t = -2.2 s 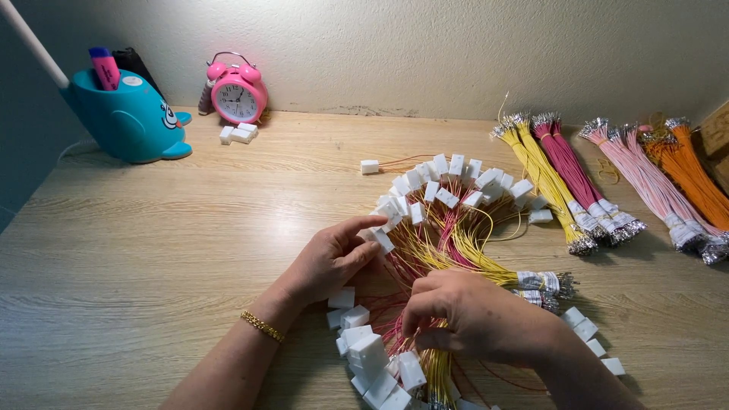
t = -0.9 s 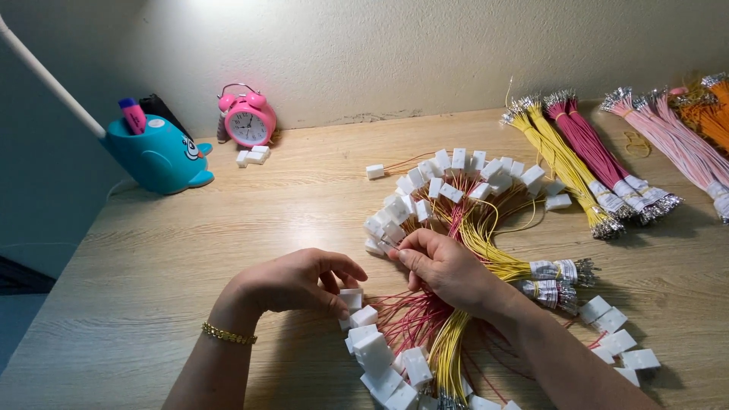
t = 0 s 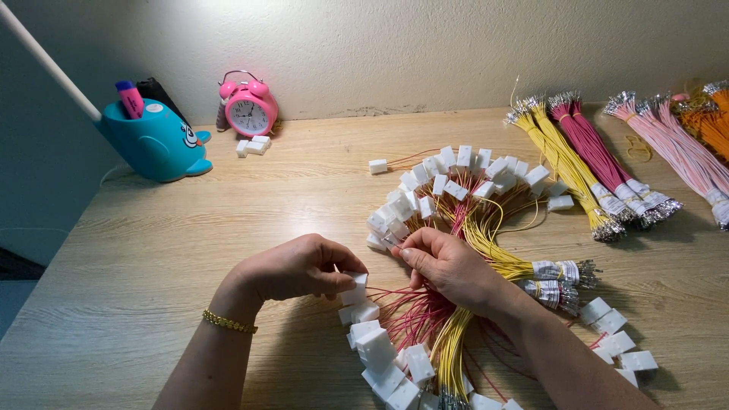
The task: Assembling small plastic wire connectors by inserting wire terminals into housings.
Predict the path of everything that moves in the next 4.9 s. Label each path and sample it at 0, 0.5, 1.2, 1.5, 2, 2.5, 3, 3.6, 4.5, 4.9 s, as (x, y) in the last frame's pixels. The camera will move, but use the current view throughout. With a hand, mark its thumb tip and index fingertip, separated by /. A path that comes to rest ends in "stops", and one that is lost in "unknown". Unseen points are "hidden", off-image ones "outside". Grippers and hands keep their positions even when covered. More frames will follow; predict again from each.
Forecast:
white plastic connector housing: (355, 282) (361, 288) (356, 293) hidden hidden hidden hidden (365, 246) (377, 249) (380, 251)
left hand: (350, 288)/(361, 283) (364, 298)/(371, 288) (362, 296)/(360, 290) (367, 299)/(367, 291) (377, 296)/(381, 304) (376, 300)/(381, 298) (383, 296)/(381, 298) (368, 254)/(379, 236) (376, 253)/(388, 239) (380, 256)/(392, 242)
right hand: (403, 250)/(398, 253) (405, 249)/(400, 253) (405, 252)/(399, 257) (400, 256)/(394, 261) (400, 258)/(394, 264) (401, 257)/(395, 264) (402, 253)/(395, 258) (399, 254)/(396, 255) (409, 254)/(411, 258) (410, 254)/(413, 258)

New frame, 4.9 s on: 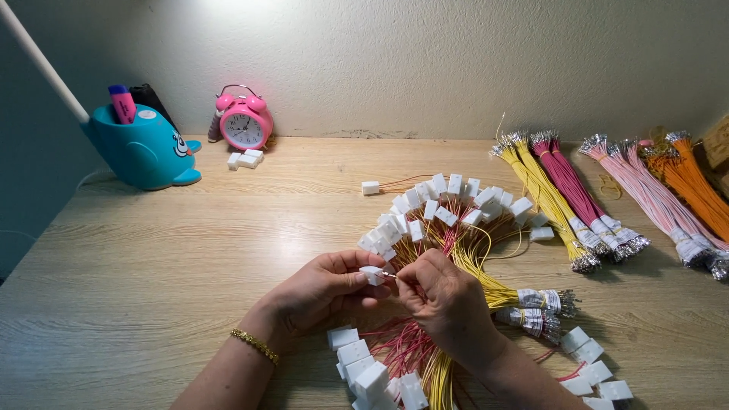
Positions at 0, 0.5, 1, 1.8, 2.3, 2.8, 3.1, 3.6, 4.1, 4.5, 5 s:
left hand: (371, 279)/(383, 266) (372, 285)/(383, 270) (375, 288)/(385, 276) (376, 287)/(388, 276) (371, 282)/(381, 268) (373, 285)/(387, 265) (371, 282)/(386, 269) (373, 284)/(385, 268) (377, 293)/(386, 270) (378, 292)/(388, 273) (384, 290)/(391, 278)
right hand: (402, 279)/(405, 283) (401, 279)/(404, 283) (396, 279)/(402, 286) (393, 283)/(401, 289) (394, 280)/(390, 285) (398, 281)/(398, 289) (397, 280)/(399, 288) (403, 279)/(407, 289) stops

